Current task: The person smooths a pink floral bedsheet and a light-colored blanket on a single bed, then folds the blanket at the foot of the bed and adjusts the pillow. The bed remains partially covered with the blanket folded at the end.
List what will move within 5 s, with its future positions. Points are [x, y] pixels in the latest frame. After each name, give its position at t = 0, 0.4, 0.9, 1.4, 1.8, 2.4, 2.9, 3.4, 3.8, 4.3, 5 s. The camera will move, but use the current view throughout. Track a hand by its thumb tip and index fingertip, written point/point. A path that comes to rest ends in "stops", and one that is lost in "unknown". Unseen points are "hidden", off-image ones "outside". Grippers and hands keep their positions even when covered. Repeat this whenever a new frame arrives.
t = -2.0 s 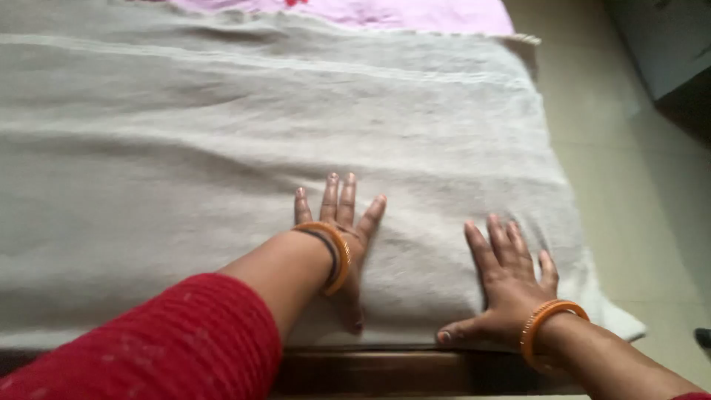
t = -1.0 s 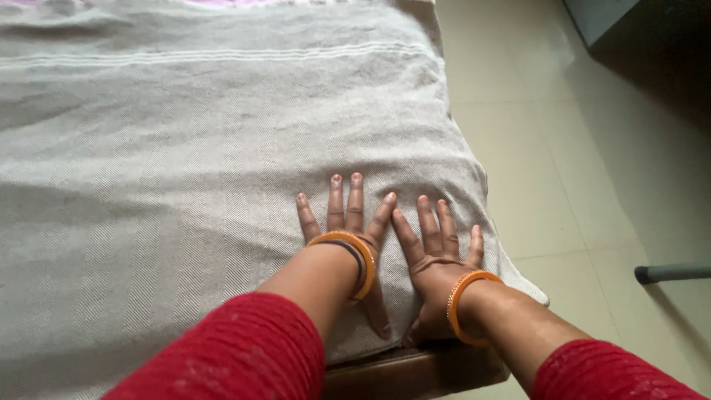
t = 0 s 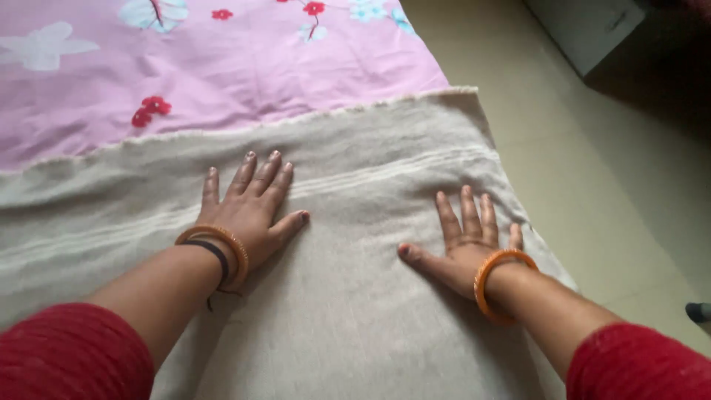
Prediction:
grey blanket with white stripes: [311, 267] [331, 246] [341, 204] [343, 192] [342, 193] [293, 205] [249, 212] [250, 211] [228, 206] [188, 194] [159, 220]
left hand: [302, 219]/[289, 168] [323, 202]/[276, 150] [337, 161]/[291, 114] [337, 130]/[308, 141] [327, 117]/[316, 132] [319, 117]/[313, 139] [250, 136]/[228, 158] [232, 127]/[214, 148] [227, 108]/[225, 135] [148, 118]/[114, 170] [118, 115]/[120, 155]
right hand: [399, 255]/[441, 195] [397, 258]/[429, 183] [403, 159]/[429, 121] [441, 101]/[462, 105] [447, 91]/[447, 99] [310, 135]/[319, 94] [310, 131]/[311, 101] [309, 134]/[310, 105] [263, 119]/[284, 89] [261, 124]/[282, 95] [243, 115]/[280, 94]

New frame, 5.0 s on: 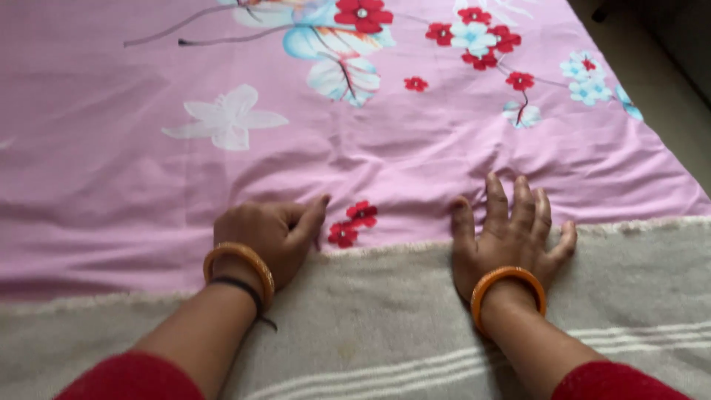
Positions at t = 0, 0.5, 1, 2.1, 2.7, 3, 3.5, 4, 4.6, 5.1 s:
grey blanket with white stripes: [355, 339] [354, 357] [322, 356] [92, 381] outside outside outside outside outside outside
left hand: [327, 202]/[312, 242] [319, 195]/[314, 226] [323, 180]/[320, 209] [85, 263]/[61, 296] outside outside outside outside outside outside
right hand: [460, 208]/[498, 180] [453, 209]/[491, 177] [454, 207]/[487, 175] [201, 270]/[234, 206] [95, 263]/[174, 188] outside outside outside outside outside

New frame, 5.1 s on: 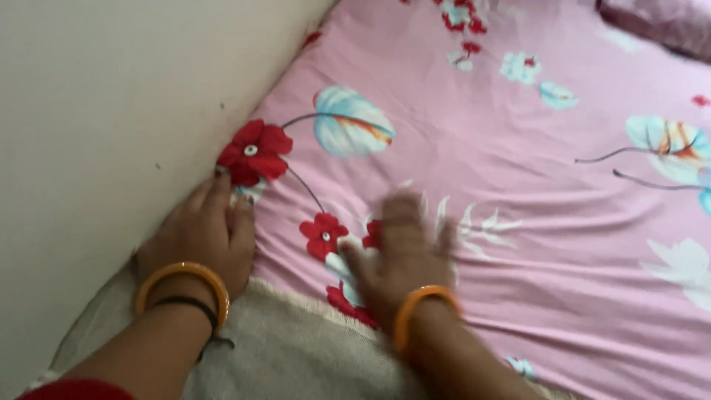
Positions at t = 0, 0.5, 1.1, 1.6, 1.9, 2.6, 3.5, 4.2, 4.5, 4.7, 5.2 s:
grey blanket with white stripes: [289, 356] [290, 365] outside stops
left hand: [241, 211]/[215, 178] [230, 200]/[217, 175] [589, 282]/[555, 240] [664, 361]/[641, 296] outside outside outside outside outside outside outside
right hand: [346, 248]/[389, 198] [353, 285]/[375, 221] [533, 360]/[563, 306] outside outside outside outside outside outside outside outside

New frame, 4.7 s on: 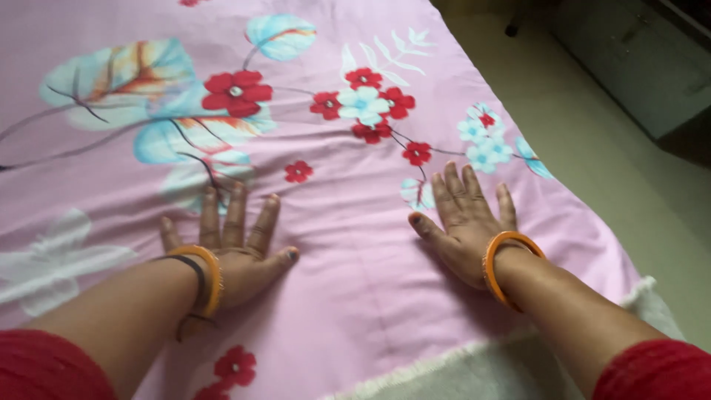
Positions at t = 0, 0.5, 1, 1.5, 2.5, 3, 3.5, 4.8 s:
grey blanket with white stripes: [500, 376] [500, 376] [500, 376] outside outside outside outside outside
left hand: [299, 256]/[278, 201] [299, 254]/[277, 196] [265, 304]/[267, 247] outside outside outside outside outside
right hand: [418, 221]/[441, 173] [414, 256]/[440, 199] [422, 248]/[439, 224] outside outside outside outside outside

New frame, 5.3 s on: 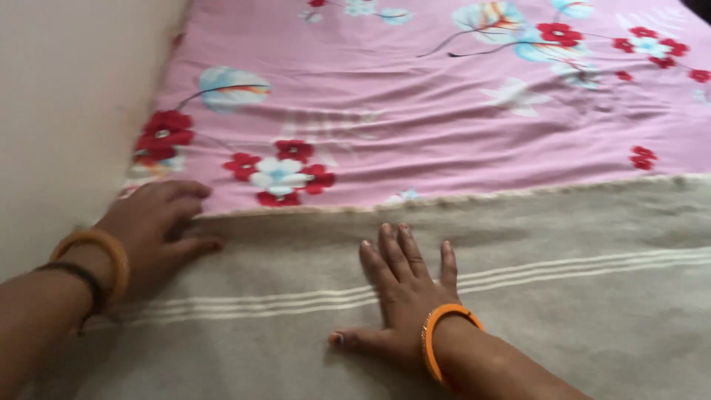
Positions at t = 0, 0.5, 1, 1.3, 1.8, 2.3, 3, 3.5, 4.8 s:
grey blanket with white stripes: [344, 306] [306, 332] [292, 340] [298, 357] [313, 364] outside outside outside outside
left hand: [220, 247]/[202, 219] [185, 248]/[104, 245] [176, 281]/[98, 252] [146, 272]/[93, 254] [136, 262]/[90, 235] outside outside outside outside
right hand: [330, 331]/[359, 221] [283, 345]/[332, 229] [288, 350]/[335, 223] [293, 349]/[338, 221] [290, 330]/[333, 222] outside outside outside outside

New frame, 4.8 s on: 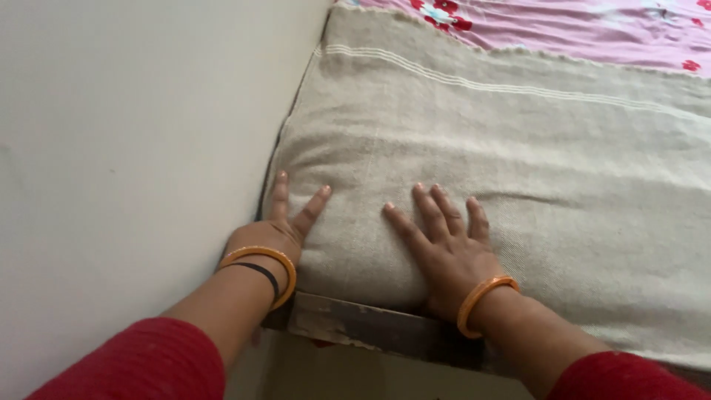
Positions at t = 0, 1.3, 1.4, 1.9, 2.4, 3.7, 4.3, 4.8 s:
grey blanket with white stripes: [500, 183] [583, 189] [587, 190] [618, 181] [672, 212] outside outside outside
left hand: [267, 307]/[296, 231] [588, 329]/[587, 225] [595, 340]/[580, 223] [602, 339]/[578, 208] [598, 349]/[557, 224] outside outside outside
right hand: [449, 276]/[386, 205] [656, 352]/[633, 238] [654, 357]/[624, 241] [649, 344]/[609, 241] outside outside outside outside

